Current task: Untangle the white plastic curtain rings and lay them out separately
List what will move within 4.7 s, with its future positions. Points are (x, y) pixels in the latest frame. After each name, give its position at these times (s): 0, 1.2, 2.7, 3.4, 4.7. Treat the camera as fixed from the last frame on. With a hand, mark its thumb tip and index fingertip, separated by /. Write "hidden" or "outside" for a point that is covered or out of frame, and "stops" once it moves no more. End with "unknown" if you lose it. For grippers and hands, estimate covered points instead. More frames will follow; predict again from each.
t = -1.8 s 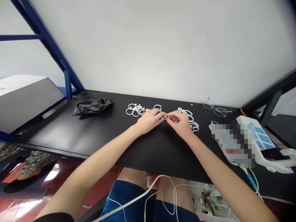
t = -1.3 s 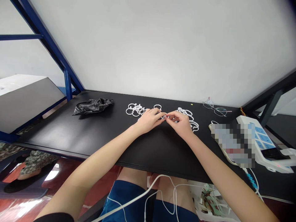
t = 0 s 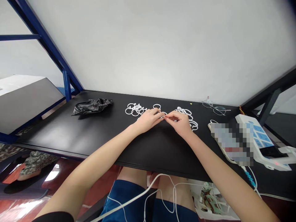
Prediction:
left hand: (163, 118)/(164, 116) (165, 121)/(163, 114) (158, 119)/(158, 118) (158, 119)/(158, 116) (162, 117)/(160, 117)
right hand: (165, 117)/(165, 119) (164, 117)/(164, 118) (162, 122)/(165, 124) (162, 124)/(168, 125) (164, 119)/(165, 120)

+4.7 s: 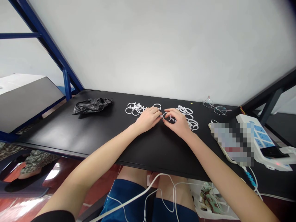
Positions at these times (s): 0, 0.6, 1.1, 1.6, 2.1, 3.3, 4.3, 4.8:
left hand: (162, 117)/(161, 117) (163, 117)/(162, 117) (163, 117)/(163, 116) (164, 118)/(163, 116) (164, 117)/(163, 117) (167, 124)/(168, 117) stops
right hand: (165, 119)/(166, 119) (164, 119)/(163, 113) (163, 119)/(162, 113) (164, 118)/(162, 117) (165, 117)/(163, 117) (163, 118)/(161, 118) stops

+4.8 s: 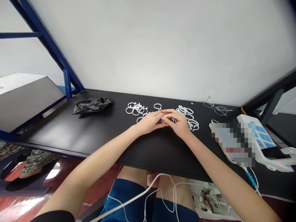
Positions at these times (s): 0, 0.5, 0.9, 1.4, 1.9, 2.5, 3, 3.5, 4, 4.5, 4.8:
white plastic curtain ring: (162, 120) (162, 120) (160, 117) (160, 117) (160, 116) (160, 115) (152, 119) stops
left hand: (168, 125)/(168, 118) (168, 124)/(168, 117) (167, 121)/(164, 116) (165, 119)/(163, 115) (163, 119)/(165, 115) (162, 118)/(165, 113) (154, 113)/(158, 113) (154, 114)/(157, 114) (154, 113)/(155, 114) (155, 113)/(155, 112) (164, 120)/(164, 111)
right hand: (164, 118)/(161, 119) (164, 118)/(162, 119) (165, 116)/(163, 115) (165, 115)/(164, 116) (163, 117)/(163, 116) (163, 116)/(164, 116) (173, 112)/(172, 111) (170, 118)/(168, 115) (174, 117)/(169, 114) (175, 116)/(170, 114) (171, 117)/(168, 115)

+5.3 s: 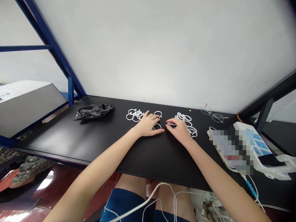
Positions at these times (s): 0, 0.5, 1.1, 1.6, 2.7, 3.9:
white plastic curtain ring: (158, 115) (163, 119) (164, 119) (164, 119) (161, 123) (162, 123)
left hand: (164, 131)/(161, 122) (164, 133)/(163, 126) (165, 135)/(165, 128) (165, 135)/(166, 126) (163, 125)/(162, 124) (165, 128)/(163, 122)

